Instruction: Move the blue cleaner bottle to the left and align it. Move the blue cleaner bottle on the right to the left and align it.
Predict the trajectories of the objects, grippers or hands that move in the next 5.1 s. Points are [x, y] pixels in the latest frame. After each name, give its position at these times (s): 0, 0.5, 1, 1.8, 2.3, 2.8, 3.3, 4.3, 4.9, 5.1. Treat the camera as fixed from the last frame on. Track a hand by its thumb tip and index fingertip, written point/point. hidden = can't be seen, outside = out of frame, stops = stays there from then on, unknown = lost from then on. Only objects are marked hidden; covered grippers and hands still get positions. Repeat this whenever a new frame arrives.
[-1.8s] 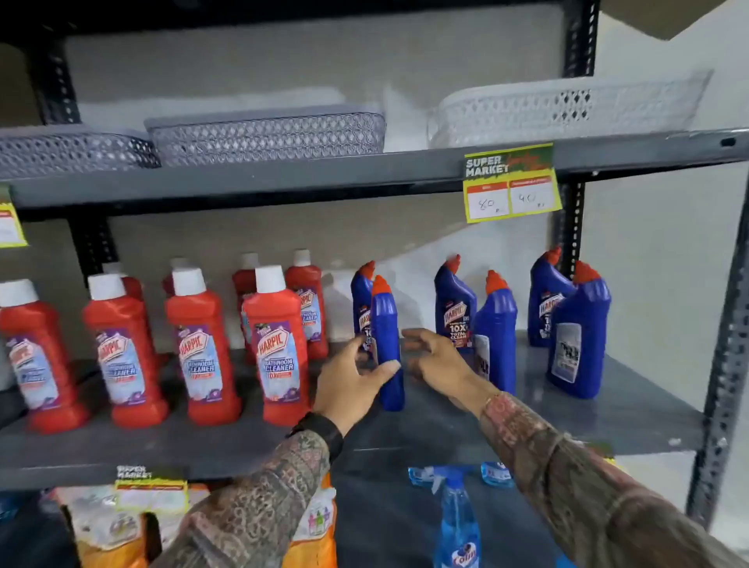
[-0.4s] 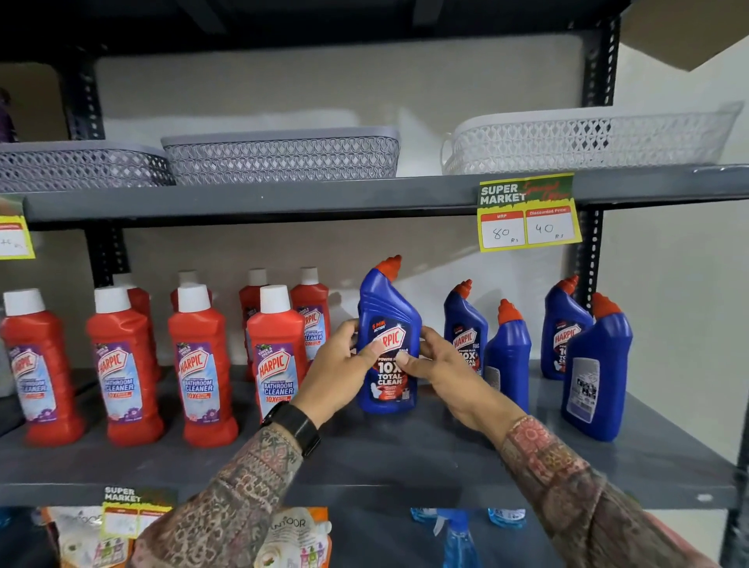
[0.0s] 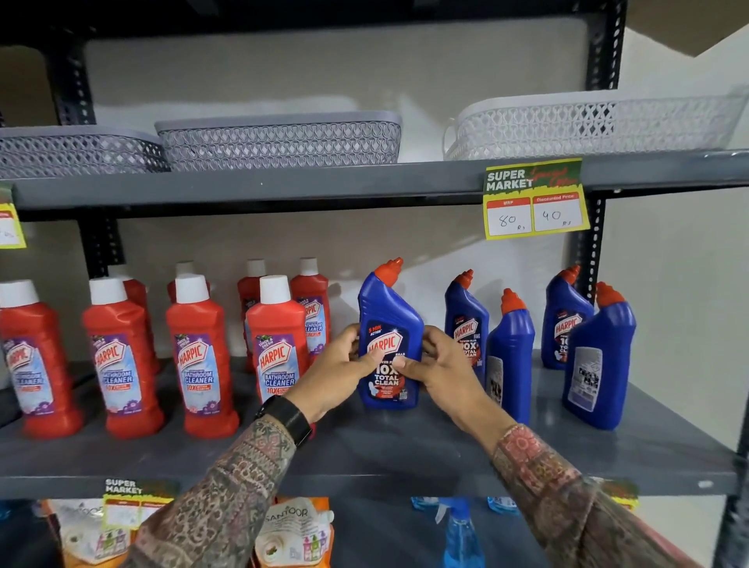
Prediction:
blue Harpic cleaner bottle: [390, 343] [383, 369] stops
blue Harpic cleaner bottle: [510, 360] [510, 360] [510, 360] [518, 365] [516, 320] [514, 328] [516, 332] [494, 367] stops
left hand: [384, 350]/[382, 328] [379, 375]/[374, 346] [364, 402]/[362, 383] [546, 382]/[513, 355] [523, 332]/[528, 307] [512, 341]/[498, 314] [496, 361]/[489, 316] [501, 396]/[478, 352] [585, 396]/[577, 375] [647, 376]/[609, 348]
right hand: [394, 365]/[403, 338] [385, 390]/[396, 361] [419, 398]/[427, 363] [525, 397]/[504, 366] [528, 342]/[517, 308] [522, 355]/[526, 321] [536, 361]/[537, 324] [503, 402]/[513, 359] [668, 375]/[665, 345] [635, 374]/[613, 346]

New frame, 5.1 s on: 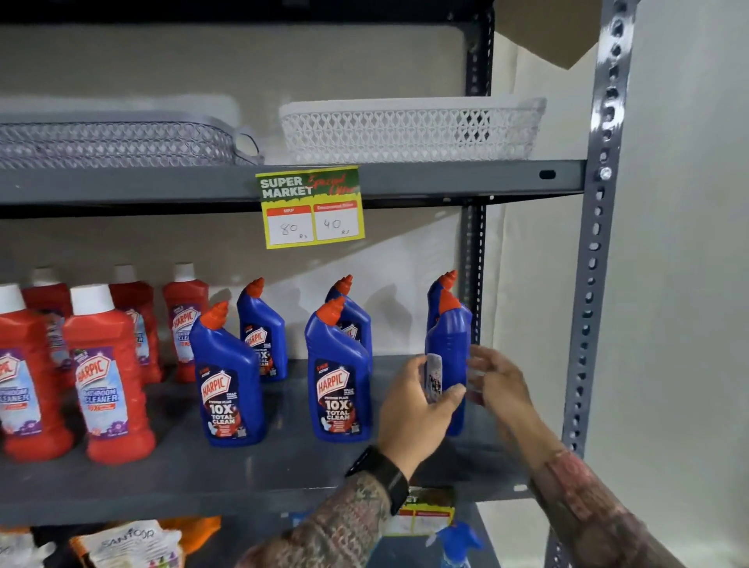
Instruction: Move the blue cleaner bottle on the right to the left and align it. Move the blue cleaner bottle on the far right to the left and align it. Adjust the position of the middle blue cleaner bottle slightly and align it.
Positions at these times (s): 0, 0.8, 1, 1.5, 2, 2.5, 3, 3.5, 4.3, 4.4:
blue Harpic cleaner bottle: [448, 364] [447, 349] [449, 354] [452, 351] [457, 370] [461, 372] [466, 385] stops
left hand: [463, 384]/[439, 355] [443, 366]/[446, 350] [437, 366]/[442, 345] [445, 369]/[435, 345] [454, 392]/[440, 365] [454, 410]/[449, 376] [456, 426]/[449, 389] [460, 426]/[451, 390] [312, 418]/[312, 404] [306, 406]/[288, 377]
right hand: [480, 379]/[465, 352] [468, 358]/[461, 350] [464, 367]/[462, 347] [462, 370]/[475, 341] [467, 398]/[474, 364] [466, 411]/[476, 372] [473, 433]/[480, 389] [475, 432]/[483, 387] [417, 472]/[406, 455] [380, 440]/[378, 406]

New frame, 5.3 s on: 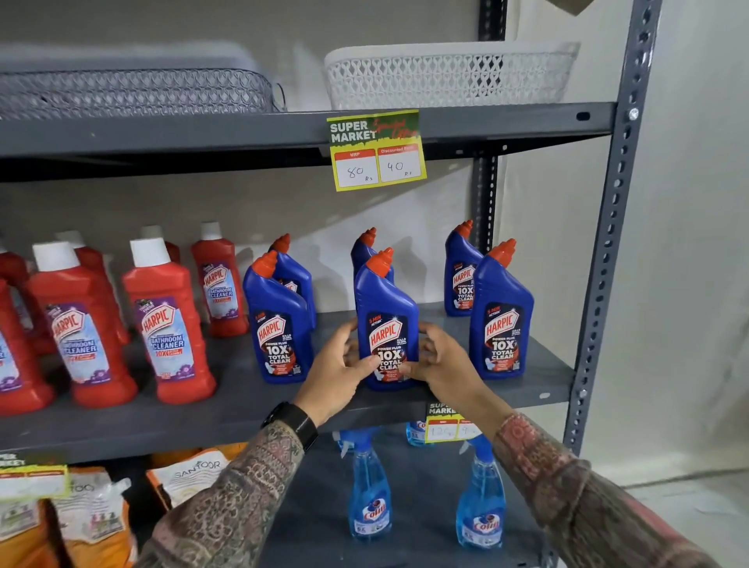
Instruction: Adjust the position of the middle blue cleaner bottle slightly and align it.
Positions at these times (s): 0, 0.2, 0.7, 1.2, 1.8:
left hand: [376, 359]/[367, 325] [377, 359]/[366, 325] [337, 359]/[334, 339] [270, 352]/[263, 323] [262, 367]/[255, 340]
right hand: [397, 368]/[405, 332] [397, 369]/[405, 332] [395, 374]/[399, 364] [282, 363]/[297, 325] [283, 381]/[294, 346]

